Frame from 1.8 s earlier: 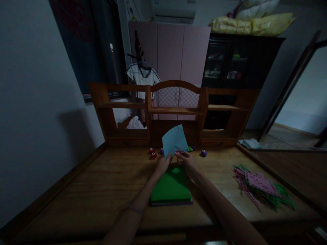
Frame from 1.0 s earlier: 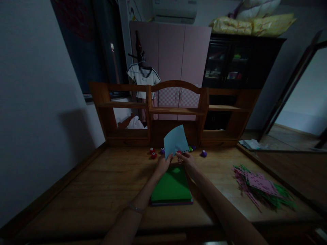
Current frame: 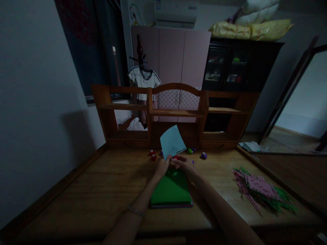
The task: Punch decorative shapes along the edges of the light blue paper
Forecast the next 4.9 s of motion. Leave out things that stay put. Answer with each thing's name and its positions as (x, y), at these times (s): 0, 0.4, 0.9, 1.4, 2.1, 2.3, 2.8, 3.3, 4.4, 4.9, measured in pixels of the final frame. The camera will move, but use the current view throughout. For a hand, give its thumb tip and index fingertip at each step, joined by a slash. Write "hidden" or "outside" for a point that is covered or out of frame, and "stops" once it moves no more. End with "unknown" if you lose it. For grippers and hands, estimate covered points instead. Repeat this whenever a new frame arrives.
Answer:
light blue paper sheet: (172, 142) (172, 141) (165, 139) (165, 140) (165, 140) (164, 140) (164, 140) (165, 141) (174, 144) (174, 145)
red craft punch: (175, 158) (177, 157) (185, 152) (184, 152) (185, 151) (188, 148) (192, 150) hidden hidden (186, 159)
left hand: (171, 155)/(171, 155) (170, 155)/(170, 158) (166, 152)/(167, 157) (166, 153)/(167, 157) (166, 152)/(167, 157) (166, 153)/(167, 157) (166, 153)/(167, 158) (166, 153)/(168, 158) (175, 157)/(175, 162) (176, 158)/(176, 164)
right hand: (175, 160)/(175, 159) (176, 158)/(175, 157) (188, 149)/(186, 150) (188, 147)/(183, 152) (190, 147)/(182, 151) (193, 146)/(186, 149) (191, 150)/(191, 148) (185, 155)/(186, 155) (186, 152)/(185, 155) (190, 151)/(189, 151)

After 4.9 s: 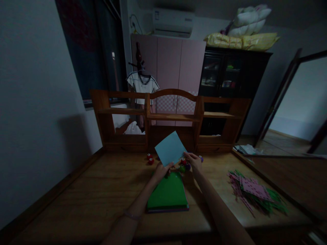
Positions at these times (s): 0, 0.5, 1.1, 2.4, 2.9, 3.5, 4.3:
light blue paper sheet: (171, 148) (167, 147) (171, 147) hidden hidden (162, 143) (166, 144)
purple craft punch: hidden hidden hidden hidden (169, 148) (175, 156) (173, 156)
right hand: (186, 154)/(185, 155) (192, 152)/(189, 152) (181, 157)/(180, 159) (159, 156)/(161, 155) (168, 150)/(170, 148) (174, 158)/(175, 153) (174, 158)/(174, 154)

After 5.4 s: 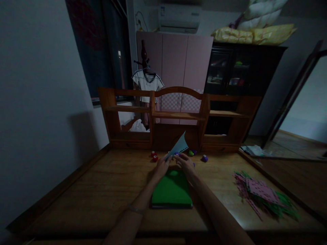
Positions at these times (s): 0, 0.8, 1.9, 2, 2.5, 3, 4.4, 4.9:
light blue paper sheet: (179, 146) (178, 146) (177, 145) (177, 146) (179, 146) (179, 147) (172, 142) (170, 142)

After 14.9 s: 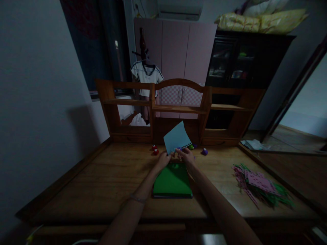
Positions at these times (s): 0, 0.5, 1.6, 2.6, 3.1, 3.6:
light blue paper sheet: (177, 138) (175, 138) (165, 135) stops
left hand: (173, 152)/(174, 156) (175, 153)/(175, 158) (168, 148)/(168, 151) stops
right hand: (178, 150)/(178, 150) (179, 149)/(181, 151) (179, 148)/(176, 151) (183, 148)/(179, 151) stops

